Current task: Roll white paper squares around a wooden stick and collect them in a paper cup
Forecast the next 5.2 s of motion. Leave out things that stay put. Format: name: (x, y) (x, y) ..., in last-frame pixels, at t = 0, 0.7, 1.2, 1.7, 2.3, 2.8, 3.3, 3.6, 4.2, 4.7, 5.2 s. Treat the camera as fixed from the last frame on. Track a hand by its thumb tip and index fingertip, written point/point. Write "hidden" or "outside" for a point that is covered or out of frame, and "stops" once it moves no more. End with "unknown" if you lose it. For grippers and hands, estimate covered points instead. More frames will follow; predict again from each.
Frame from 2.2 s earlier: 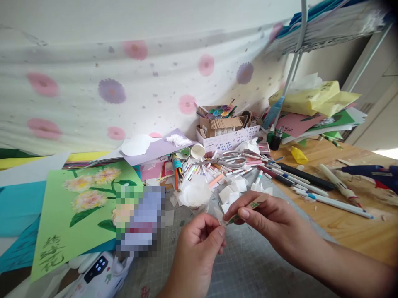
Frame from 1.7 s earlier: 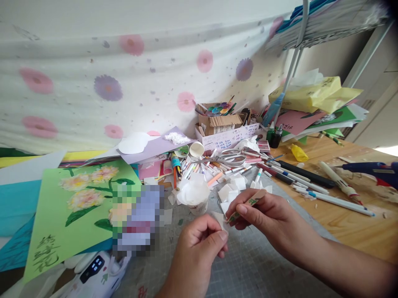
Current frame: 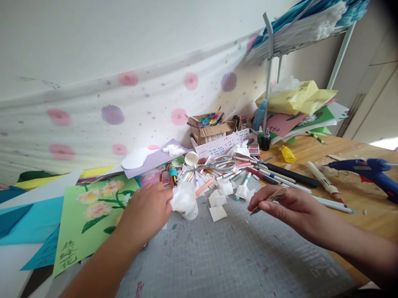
wooden stick with green print: (268, 201) (237, 204) (231, 204) (230, 213) (235, 202) (236, 222) (238, 219) (236, 221) (236, 221) (236, 223) (236, 225)
white paper square: (218, 213) (218, 213) (219, 212) (215, 229) (217, 223) (215, 232) (217, 238) (218, 240) stops
left hand: (165, 200)/(171, 206) (206, 230)/(214, 236) (210, 236)/(218, 225) (217, 228)/(216, 223) (214, 233)/(217, 217) (219, 235)/(218, 228) (221, 237)/(218, 242) (220, 237)/(220, 245) (222, 242)/(219, 247) (220, 243)/(219, 242) (222, 244)/(220, 243)
right hand: (259, 204)/(255, 213) (226, 211)/(226, 214) (224, 209)/(227, 215) (223, 214)/(226, 220) (228, 201)/(230, 206) (228, 226)/(225, 231) (231, 223)/(228, 228) (228, 226)/(226, 229) (228, 227)/(229, 232) (228, 229)/(226, 233) (227, 233)/(223, 236)

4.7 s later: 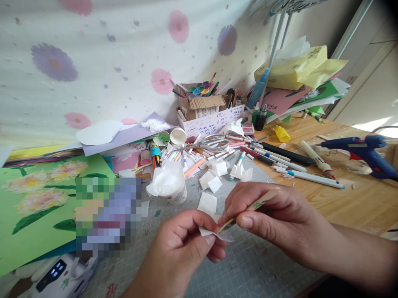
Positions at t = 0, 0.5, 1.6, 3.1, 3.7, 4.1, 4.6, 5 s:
wooden stick with green print: (248, 211) (247, 214) (249, 218) (240, 204) (244, 166) (171, 154) (235, 181) (240, 199)
white paper square: (216, 233) (214, 235) (212, 233) (212, 223) (204, 212) (220, 224) (212, 219) (214, 225)
thin white paper square: hidden hidden hidden hidden (215, 184) (159, 184) (158, 183) hidden
left hand: (218, 234)/(216, 234) (220, 234)/(218, 234) (221, 239)/(219, 229) (214, 225)/(209, 209) (198, 212)/(204, 215) (215, 232)/(220, 231) (215, 223)/(208, 223) (219, 223)/(213, 218)
right hand: (235, 220)/(232, 226) (234, 225)/(229, 230) (236, 233)/(226, 233) (228, 211)/(223, 218) (239, 163)/(238, 167) (161, 164)/(163, 165) (222, 181)/(224, 186) (228, 204)/(228, 207)

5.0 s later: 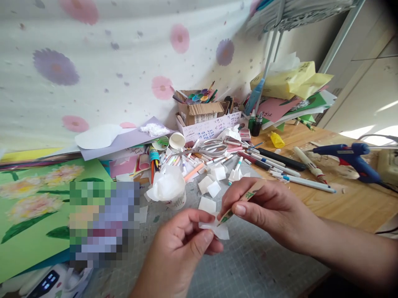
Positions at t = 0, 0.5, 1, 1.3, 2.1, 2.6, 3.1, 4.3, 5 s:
wooden stick with green print: (240, 203) (246, 210) (248, 213) (249, 214) (249, 214) (250, 217) (250, 219) (241, 188) (165, 165)
white paper square: (215, 229) (227, 240) (228, 244) (228, 245) (228, 244) (228, 243) (227, 240) (207, 214) (216, 228)
left hand: (219, 227)/(214, 223) (222, 234)/(218, 241) (221, 231)/(219, 239) (220, 229)/(218, 238) (222, 233)/(217, 243) (222, 229)/(217, 239) (221, 229)/(219, 237) (205, 220)/(196, 204) (208, 242)/(216, 228)
right hand: (229, 208)/(229, 211) (235, 221)/(235, 221) (236, 226)/(234, 226) (237, 228)/(234, 229) (236, 226)/(234, 228) (236, 231)/(235, 235) (236, 234)/(232, 238) (228, 195)/(225, 200) (155, 175)/(159, 177)

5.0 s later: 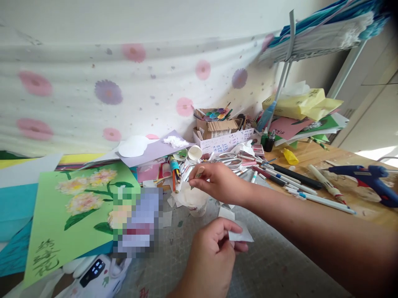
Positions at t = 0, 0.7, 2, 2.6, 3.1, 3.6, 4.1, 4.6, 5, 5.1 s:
wooden stick with green print: (198, 174) (273, 216) (275, 223) (276, 225) (277, 225) (277, 226) (277, 228) (280, 229) (276, 231) (276, 230)
white paper square: (240, 234) (247, 234) (264, 251) (264, 252) (266, 254) (267, 256) (266, 257) (266, 257) (258, 253) (257, 252)
thin white paper square: (190, 195) (208, 190) hidden hidden hidden hidden hidden hidden hidden hidden
left hand: (233, 247)/(241, 234) (249, 232)/(245, 237) (260, 243)/(258, 252) (261, 245)/(259, 251) (260, 245)/(260, 255) (262, 246)/(261, 256) (264, 250)/(262, 261) (265, 248)/(260, 259) (256, 249)/(245, 248) (255, 248)/(243, 246)
right hand: (190, 182)/(193, 184) (266, 221)/(262, 222) (268, 236)/(268, 236) (267, 238)/(268, 239) (271, 241)/(272, 242) (270, 239)/(270, 240) (270, 243)/(270, 245) (272, 247)/(269, 249) (265, 245)/(264, 247) (265, 244)/(263, 246)

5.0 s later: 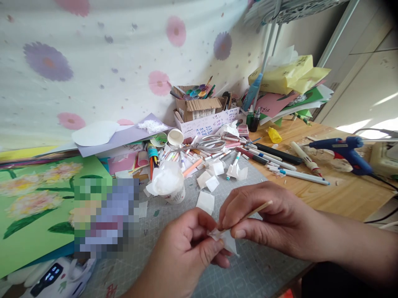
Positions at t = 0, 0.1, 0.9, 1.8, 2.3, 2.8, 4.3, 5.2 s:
wooden stick with green print: (245, 217) (245, 216) (236, 204) (244, 163) (240, 162) (169, 154) (213, 206) (226, 194)
white paper square: (226, 242) (225, 241) (225, 235) (207, 216) (162, 183) (154, 182) hidden hidden
thin white paper square: hidden hidden hidden (220, 190) (217, 186) (169, 184) (168, 180) hidden
white paper square: (205, 203) (205, 203) (205, 203) (205, 203) (205, 203) (205, 203) (202, 209) (207, 214)
left hand: (227, 236)/(216, 236) (226, 235)/(214, 234) (205, 242)/(219, 242) (191, 235)/(210, 238) (147, 179)/(148, 182) (144, 178)/(148, 173) (192, 224)/(201, 220) (209, 218)/(208, 211)
right hand: (231, 235)/(230, 236) (230, 235)/(229, 236) (228, 207)/(228, 210) (236, 158)/(237, 167) (232, 160)/(232, 167) (161, 167)/(162, 168) (207, 214)/(209, 220) (219, 196)/(220, 201)

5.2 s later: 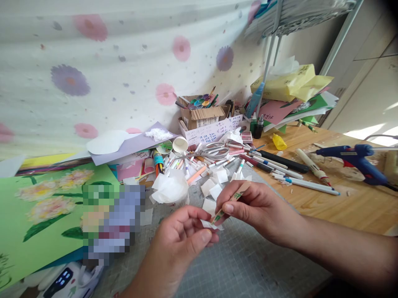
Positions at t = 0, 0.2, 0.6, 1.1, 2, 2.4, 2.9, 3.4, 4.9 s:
wooden stick with green print: (229, 204) (230, 207) (233, 204) (236, 212) (240, 215) (245, 245) (242, 232) (237, 192) (246, 204)
white paper square: (210, 224) (211, 225) (210, 226) (207, 226) (207, 219) (207, 218) (207, 225) (205, 216) (209, 220)
left hand: (213, 228)/(212, 221) (212, 223)/(211, 221) (213, 227)/(210, 223) (210, 227)/(209, 221) (204, 219)/(199, 232) (213, 224)/(205, 226) (207, 224)/(202, 231) (199, 218)/(190, 225) (207, 224)/(207, 218)
right hand: (222, 206)/(224, 211) (221, 213)/(223, 218) (226, 210)/(226, 215) (225, 224)/(224, 227) (227, 224)/(220, 224) (226, 243)/(217, 249) (224, 237)/(213, 239) (230, 197)/(227, 198) (238, 217)/(232, 218)

